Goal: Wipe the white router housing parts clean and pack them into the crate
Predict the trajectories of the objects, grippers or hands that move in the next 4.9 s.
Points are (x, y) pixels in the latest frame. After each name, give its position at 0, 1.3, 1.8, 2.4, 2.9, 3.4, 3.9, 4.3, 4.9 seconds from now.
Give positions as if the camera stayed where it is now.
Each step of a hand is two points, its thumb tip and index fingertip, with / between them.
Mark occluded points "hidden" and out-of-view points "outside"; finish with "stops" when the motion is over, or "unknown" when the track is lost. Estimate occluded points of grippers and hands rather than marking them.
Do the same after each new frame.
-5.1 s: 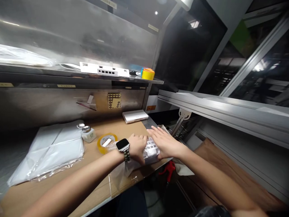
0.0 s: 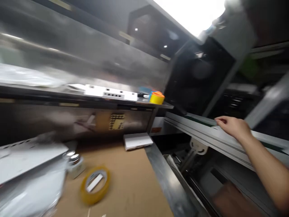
white router housing: hidden (138, 170) outside outside outside outside outside outside outside
small white wipe: (95, 183) (95, 183) (95, 183) (95, 183) (95, 183) (97, 165) (85, 157) (85, 157) (85, 152)
right hand: (217, 122)/(216, 122) (181, 188)/(191, 162) outside outside (93, 198)/(89, 189) (93, 170)/(95, 165) (73, 163)/(81, 155) (73, 164)/(83, 153) (82, 154)/(85, 151)

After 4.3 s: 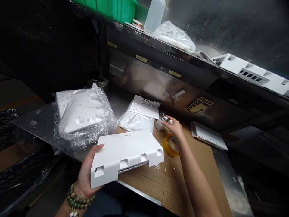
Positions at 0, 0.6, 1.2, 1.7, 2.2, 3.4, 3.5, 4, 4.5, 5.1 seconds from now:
white router housing: (126, 156) (124, 153) (122, 155) (130, 161) hidden (149, 159) (148, 158) (143, 159) (139, 157) (145, 160)
small white wipe: (170, 122) (172, 118) (176, 120) (170, 165) (169, 166) (160, 171) (157, 173) (143, 178) (127, 196) (211, 191)
left hand: (106, 148)/(116, 144) (103, 145)/(114, 141) (98, 146)/(110, 142) (108, 153)/(117, 144) unknown
right hand: (163, 122)/(167, 118) (170, 118)/(171, 118) (176, 122)/(176, 119) (169, 169)/(172, 165) (171, 170)/(174, 168) (159, 179)/(164, 170) (154, 178)/(158, 170) (142, 184)/(143, 180) (126, 202)/(124, 204) (215, 193)/(218, 188)

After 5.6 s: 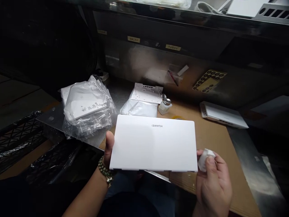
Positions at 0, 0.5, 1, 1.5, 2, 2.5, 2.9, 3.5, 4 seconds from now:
white router housing: (154, 143) (158, 144) (162, 141) (178, 150) (175, 146) (163, 138) (159, 136) (140, 137) (139, 139)
small white wipe: (205, 159) (204, 151) (235, 161) (229, 162) (223, 164) (144, 165) (140, 164) (185, 153) (193, 148)
left hand: (109, 132)/(138, 128) (118, 127)/(142, 126) (148, 141)/(148, 137) (161, 157)/(164, 150) (153, 126)/(169, 126) (154, 123)/(168, 120) (146, 120)/(158, 115) (116, 120)/(135, 113) (114, 124)/(130, 116)
right hand: (209, 156)/(208, 152) (205, 152)/(196, 146) (238, 161)/(232, 154) (241, 157)/(224, 151) (232, 162)/(223, 155) (152, 169)/(147, 165) (149, 169)/(143, 165) (189, 160)/(188, 154) (195, 154)/(194, 150)

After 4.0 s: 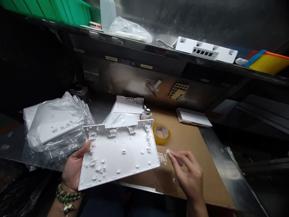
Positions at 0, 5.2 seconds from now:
white router housing: (120, 154) (31, 206)
small white wipe: (169, 153) (160, 134)
left hand: (91, 142)/(110, 131) (24, 216)/(28, 213)

